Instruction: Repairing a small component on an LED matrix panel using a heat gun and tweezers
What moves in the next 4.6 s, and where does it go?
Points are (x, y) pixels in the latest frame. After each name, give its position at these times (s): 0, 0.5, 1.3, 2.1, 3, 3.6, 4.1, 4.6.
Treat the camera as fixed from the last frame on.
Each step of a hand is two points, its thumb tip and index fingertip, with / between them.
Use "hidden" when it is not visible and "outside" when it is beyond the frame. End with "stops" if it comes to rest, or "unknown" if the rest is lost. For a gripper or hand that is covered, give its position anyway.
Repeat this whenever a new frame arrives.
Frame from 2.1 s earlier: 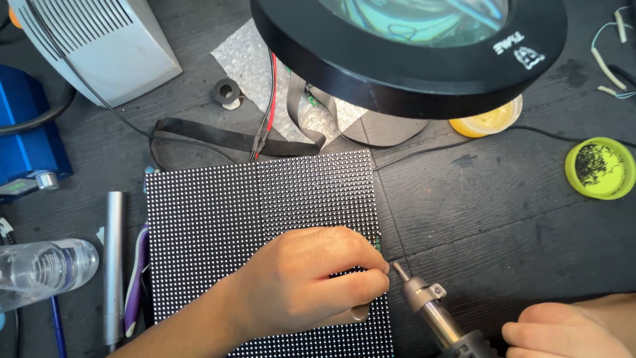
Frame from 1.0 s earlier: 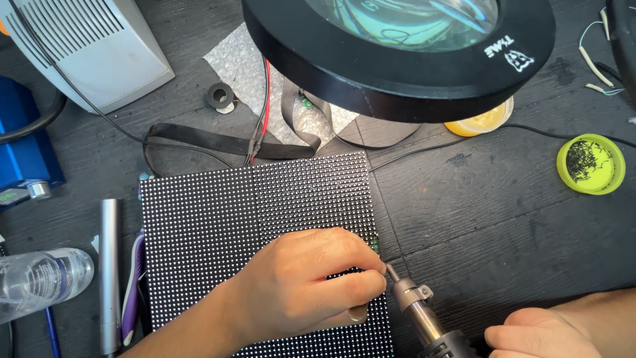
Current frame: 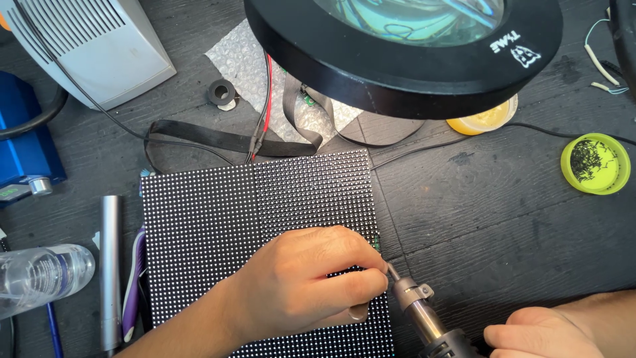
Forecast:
metal tweezers: (356, 312) (356, 313) (356, 313) (355, 313) (354, 312) (356, 320) (359, 329) (359, 329)
right hand: (510, 340)/(517, 354) (511, 344)/(516, 355) (507, 338)/(508, 355) (512, 339)/(501, 349) (514, 333)/(499, 350) (511, 338)/(511, 354) (513, 339)/(499, 349) (502, 345)/(508, 357)

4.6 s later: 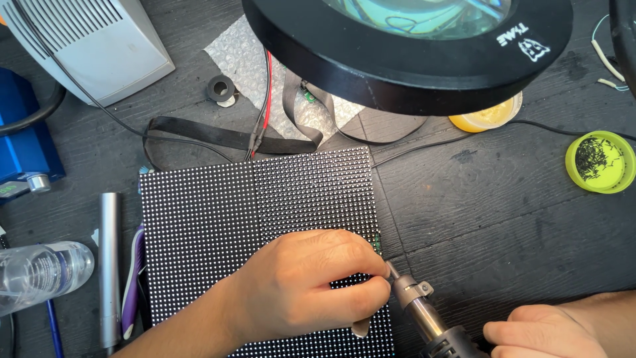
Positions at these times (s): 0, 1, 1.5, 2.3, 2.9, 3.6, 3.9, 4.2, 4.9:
black heat gun with metal nozzle: (440, 334) (443, 334) (442, 334) (450, 334) (515, 310) (590, 302) (568, 319) (563, 299) (505, 262)
metal tweezers: (361, 326) (360, 327) (359, 329) (355, 310) (347, 287) (340, 238) (321, 202) (305, 206) (328, 208)
left hand: (384, 294)/(374, 291) (381, 294)/(371, 294) (377, 285)/(375, 288) (377, 290)/(376, 281) (367, 271)/(373, 267) (355, 247)/(361, 244) (341, 223)/(350, 222) (333, 223)/(340, 213) (344, 233)/(347, 228)
right hand: (504, 343)/(510, 354) (502, 344)/(515, 354) (504, 340)/(518, 353) (512, 333)/(513, 352) outside/(523, 322) (626, 294)/(618, 306) (595, 323)/(574, 302) (554, 306)/(614, 275) (560, 280)/(515, 213)

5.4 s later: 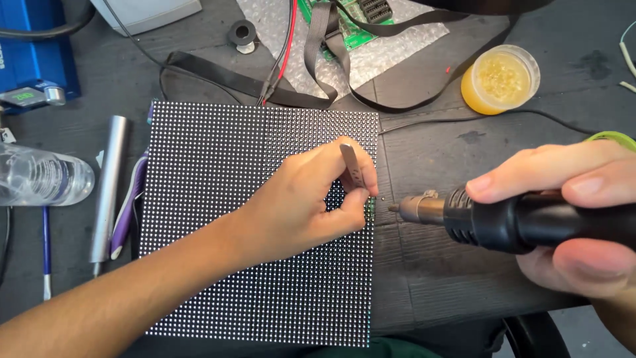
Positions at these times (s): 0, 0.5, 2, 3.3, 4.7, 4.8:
black heat gun with metal nozzle: (527, 221) (523, 225) (528, 226) (538, 273) (487, 354) (485, 350)
metal tweezers: (354, 169) (358, 174) (360, 178) (331, 264) outside outside
left hand: (360, 195)/(370, 190) (366, 198)/(374, 194) (368, 197)/(376, 193) (345, 274)/(352, 270) outside outside
right hand: (620, 256)/(580, 190) (598, 260)/(563, 197) (593, 261)/(565, 201) (567, 268)/(534, 244) outside/(531, 335) outside/(524, 333)

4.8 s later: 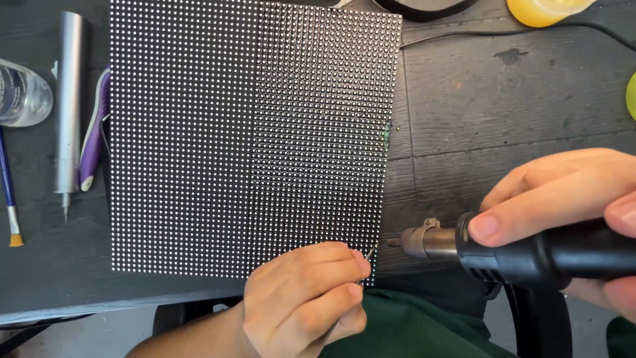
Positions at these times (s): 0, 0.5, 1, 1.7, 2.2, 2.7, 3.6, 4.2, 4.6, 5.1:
black heat gun with metal nozzle: (535, 254) (520, 254) (518, 255) (524, 274) (562, 161) (577, 225) (554, 244) (502, 233) (476, 232) (560, 234)
metal tweezers: (356, 279) (356, 279) (355, 282) (339, 321) (332, 331) (341, 341) hidden hidden hidden hidden
left hand: (359, 309)/(354, 287) (358, 297)/(355, 287) (357, 293)/(352, 291) (363, 297)/(360, 286) (362, 287)/(363, 285) (373, 311)/(370, 293) (379, 299)/(383, 298) (379, 292)/(379, 300) stops
right hand: (631, 278)/(603, 223) (627, 281)/(590, 227) (610, 282)/(580, 231) (626, 320)/(560, 243) (416, 249)/(375, 219) (394, 293)/(377, 265) (417, 285)/(385, 244) (545, 270)/(513, 236) (455, 193)/(436, 173) (417, 297)/(393, 250)

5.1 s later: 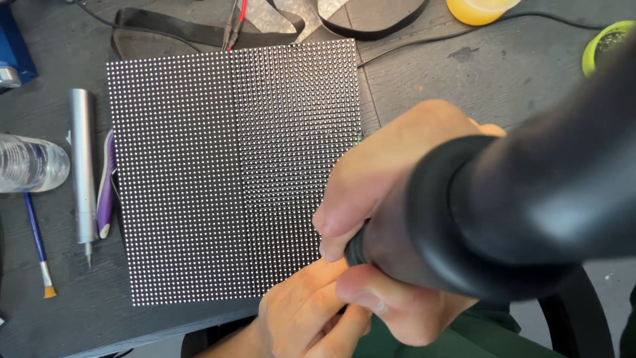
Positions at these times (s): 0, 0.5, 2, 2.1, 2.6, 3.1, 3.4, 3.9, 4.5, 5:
black heat gun with metal nozzle: (472, 214) (456, 190) (408, 159) (409, 157) (410, 157) (411, 156) (414, 155) (406, 161) (402, 164) (402, 165)
left hand: (359, 292)/(360, 299) (367, 306)/(363, 306) (370, 317)/(369, 312) (370, 317)/(370, 313) (368, 317)/(369, 313) (368, 321)/(367, 314) (367, 315)/(367, 317) (369, 314)/(368, 316) (371, 322)/(368, 305) (369, 311)/(367, 301)
right hand: (360, 286)/(345, 249) (342, 278)/(338, 237) (341, 259)/(326, 196) (342, 257)/(327, 194) (341, 256)/(326, 193) (339, 258)/(325, 194) (339, 257)/(324, 195) (338, 258)/(323, 196) (341, 260)/(326, 197) (343, 261)/(328, 199)

